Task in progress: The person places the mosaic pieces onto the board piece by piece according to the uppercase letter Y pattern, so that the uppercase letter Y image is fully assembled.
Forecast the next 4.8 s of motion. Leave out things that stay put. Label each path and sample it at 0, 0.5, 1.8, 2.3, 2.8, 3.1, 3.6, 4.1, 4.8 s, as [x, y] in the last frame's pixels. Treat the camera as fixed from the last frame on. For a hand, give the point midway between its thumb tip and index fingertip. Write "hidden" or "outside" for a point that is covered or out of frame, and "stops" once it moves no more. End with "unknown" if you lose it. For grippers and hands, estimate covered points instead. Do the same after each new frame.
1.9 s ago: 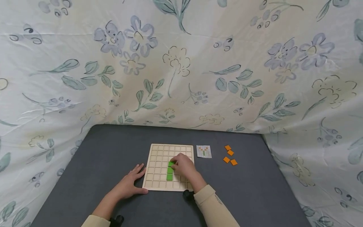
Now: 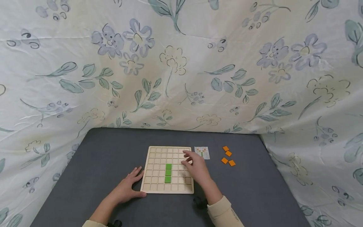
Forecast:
orange square tile: [232, 163] [232, 163] [232, 163] [231, 163] [229, 165] [228, 166] [223, 163] [213, 161] [203, 159]
right hand: [182, 158] [194, 157] [225, 160] [234, 164] [232, 166] [230, 168] [224, 165] [215, 163] [204, 161]

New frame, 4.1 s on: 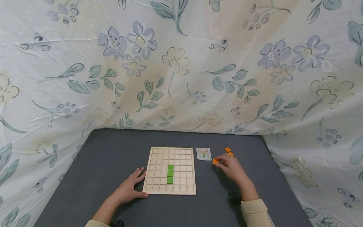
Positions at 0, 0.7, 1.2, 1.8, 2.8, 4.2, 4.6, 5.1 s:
orange square tile: [216, 162] [206, 160] [196, 160] [189, 160] [177, 159] [161, 155] stops
right hand: [217, 164] [206, 162] [196, 162] [190, 162] [177, 160] [162, 155] stops

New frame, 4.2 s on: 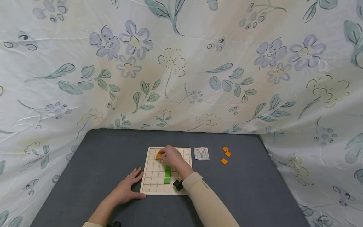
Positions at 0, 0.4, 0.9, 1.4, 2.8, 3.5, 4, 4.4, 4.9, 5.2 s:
right hand: [159, 156] [159, 157] [158, 157] [159, 155] [181, 155] [192, 159] [204, 159] [214, 157] [228, 151] [231, 152]

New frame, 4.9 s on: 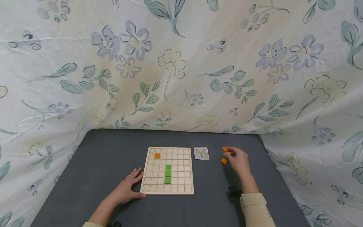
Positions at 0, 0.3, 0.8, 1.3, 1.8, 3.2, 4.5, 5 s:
orange square tile: [227, 153] [227, 153] [228, 154] [228, 154] [227, 153] [202, 154] [180, 156] [174, 158]
right hand: [227, 152] [231, 152] [231, 154] [230, 155] [228, 154] [203, 156] [181, 158] [174, 159]

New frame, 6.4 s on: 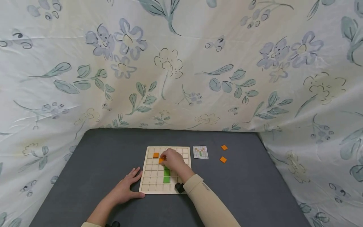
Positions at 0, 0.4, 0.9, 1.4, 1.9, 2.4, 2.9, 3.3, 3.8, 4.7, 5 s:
orange square tile: [223, 160] [223, 160] [223, 160] [223, 160] [223, 160] [223, 160] [223, 160] [223, 160] [223, 158] [215, 154] [209, 153]
right hand: [161, 162] [162, 158] [170, 157] [182, 156] [193, 158] [202, 158] [213, 157] [222, 156] [224, 159] [216, 155] [210, 154]

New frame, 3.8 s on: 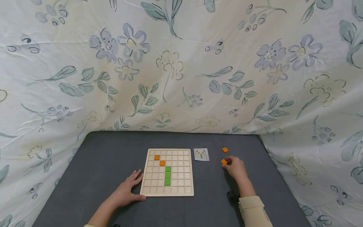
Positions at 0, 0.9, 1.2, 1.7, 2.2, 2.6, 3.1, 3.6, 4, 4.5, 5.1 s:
orange square tile: [224, 161] [216, 158] [210, 157] [200, 156] [188, 158] [180, 160] [176, 163] stops
right hand: [225, 163] [217, 159] [211, 158] [201, 158] [189, 159] [181, 161] [176, 163] [174, 165] [178, 162] [191, 154] [205, 152]

